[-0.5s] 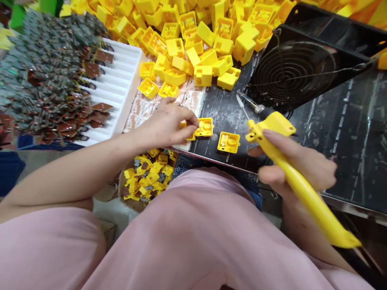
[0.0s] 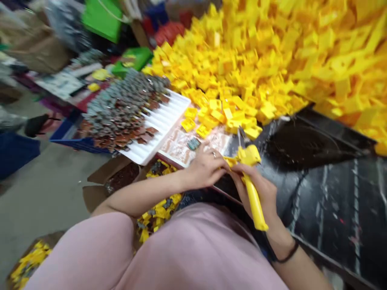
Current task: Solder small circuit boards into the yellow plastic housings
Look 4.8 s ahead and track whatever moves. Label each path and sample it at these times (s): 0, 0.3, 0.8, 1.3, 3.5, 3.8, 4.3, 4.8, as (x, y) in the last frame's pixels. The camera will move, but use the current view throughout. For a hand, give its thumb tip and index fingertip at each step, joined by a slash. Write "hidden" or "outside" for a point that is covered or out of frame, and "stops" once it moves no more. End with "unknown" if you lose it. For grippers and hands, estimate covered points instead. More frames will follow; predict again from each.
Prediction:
yellow soldering gun: (250, 177) (249, 171) (247, 162) (291, 213) hidden (273, 181) (257, 149) (245, 145)
yellow plastic housing: (230, 162) (227, 161) (229, 167) (229, 167) (231, 166) (230, 166) (230, 174) (222, 175)
yellow plastic housing: (249, 182) (249, 182) (249, 182) (249, 182) (249, 182) (249, 181) (232, 154) (226, 156)
left hand: (225, 167)/(226, 169) (229, 169)/(227, 169) (220, 163)/(218, 165) (222, 162)/(218, 164) (223, 164)/(217, 165) (222, 165)/(218, 166) (224, 180)/(227, 171) (196, 147)/(193, 150)
right hand: (233, 170)/(234, 167) (233, 171)/(236, 167) (229, 170)/(232, 160) (278, 213)/(286, 194) unknown

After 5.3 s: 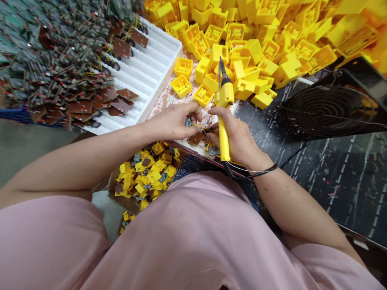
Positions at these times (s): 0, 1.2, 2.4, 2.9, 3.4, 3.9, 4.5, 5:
yellow soldering gun: (224, 109) (247, 116) (270, 127) (274, 126) (248, 143) (262, 117) (257, 128) (254, 127)
small green circuit board with wired parts: (190, 122) (210, 127) (219, 127) (215, 127) (210, 130) stops
left hand: (195, 128)/(199, 122) (210, 135)/(224, 109) (208, 126)/(213, 127) (210, 124)/(212, 125) (208, 125)/(203, 143) (201, 126)/(203, 127) (204, 124)/(204, 122) (208, 128)/(206, 131)
right hand: (209, 134)/(205, 112) (214, 139)/(230, 118) (235, 138)/(251, 127) (234, 138)/(256, 123) (224, 148)/(220, 141) (231, 140)/(239, 121) (233, 142)/(240, 130) (232, 141)/(235, 132)

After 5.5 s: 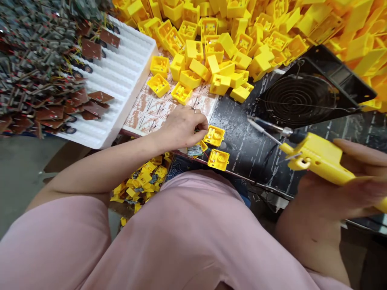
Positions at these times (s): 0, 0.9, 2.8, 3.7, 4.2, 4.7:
yellow soldering gun: (330, 167) (263, 170) (267, 172) (278, 165) (281, 152) (284, 139)
left hand: (203, 129)/(203, 131) (203, 126)/(200, 128) (204, 132)/(200, 137) (203, 133)/(199, 136) (188, 94)/(180, 87) (206, 90)/(196, 99)
right hand: (262, 166)/(282, 139) (250, 165)/(257, 171) (253, 171)/(260, 165) (260, 170)/(270, 161) unknown

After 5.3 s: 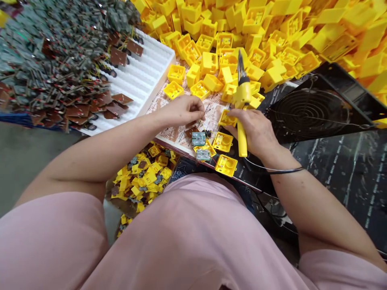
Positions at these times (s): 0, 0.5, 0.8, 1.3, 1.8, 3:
yellow soldering gun: (242, 109) (273, 132) (300, 152) (269, 154) (276, 154) (277, 161)
left hand: (201, 116)/(202, 118) (215, 119)/(217, 122) (217, 119)/(217, 122) (217, 119)/(216, 121) (217, 119)/(216, 121) (216, 124)/(215, 126)

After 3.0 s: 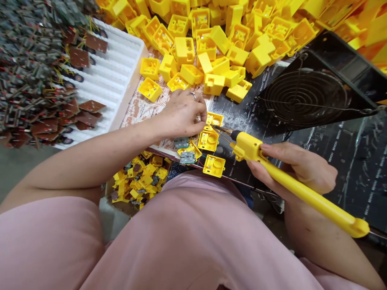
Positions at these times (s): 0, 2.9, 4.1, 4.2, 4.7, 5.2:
yellow soldering gun: (264, 161) (280, 149) (250, 150) (256, 154) (231, 145) (248, 148)
yellow plastic housing: hidden hidden (176, 128) (178, 131) (180, 139) (199, 143)
yellow plastic housing: hidden (217, 136) (212, 150) (209, 149) (211, 149) (219, 148)
yellow plastic housing: hidden (235, 119) (229, 156) (228, 157) (222, 157) (234, 157)
left hand: (201, 121)/(201, 122) (206, 127)/(226, 104) (201, 152)/(215, 129) (189, 142)/(186, 116) (180, 145)/(190, 122) (135, 114)/(132, 109)
right hand: (246, 158)/(255, 151) (245, 152)/(248, 139) (232, 166)/(232, 152) (225, 167)/(231, 151) (214, 161)/(214, 149) (222, 158)/(227, 143)

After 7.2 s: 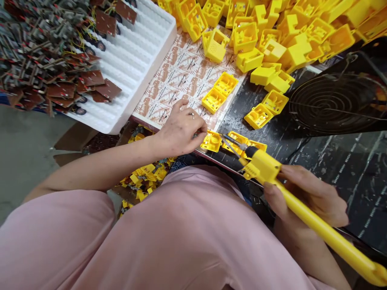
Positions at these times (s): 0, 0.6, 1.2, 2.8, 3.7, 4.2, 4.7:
yellow soldering gun: hidden (256, 184) (263, 182) (265, 178) hidden hidden (236, 131)
yellow plastic housing: (235, 143) (235, 143) (235, 143) (235, 143) (235, 143) (235, 143) (222, 137)
small green circuit board with wired parts: (198, 134) hidden hidden (195, 136) (186, 134) (181, 133) (181, 133)
left hand: (203, 130)/(201, 135) (204, 130)/(201, 134) (204, 128)/(199, 134) (199, 137)/(195, 140) (200, 138)/(194, 140) (116, 86)/(115, 90) (162, 115)/(167, 101)

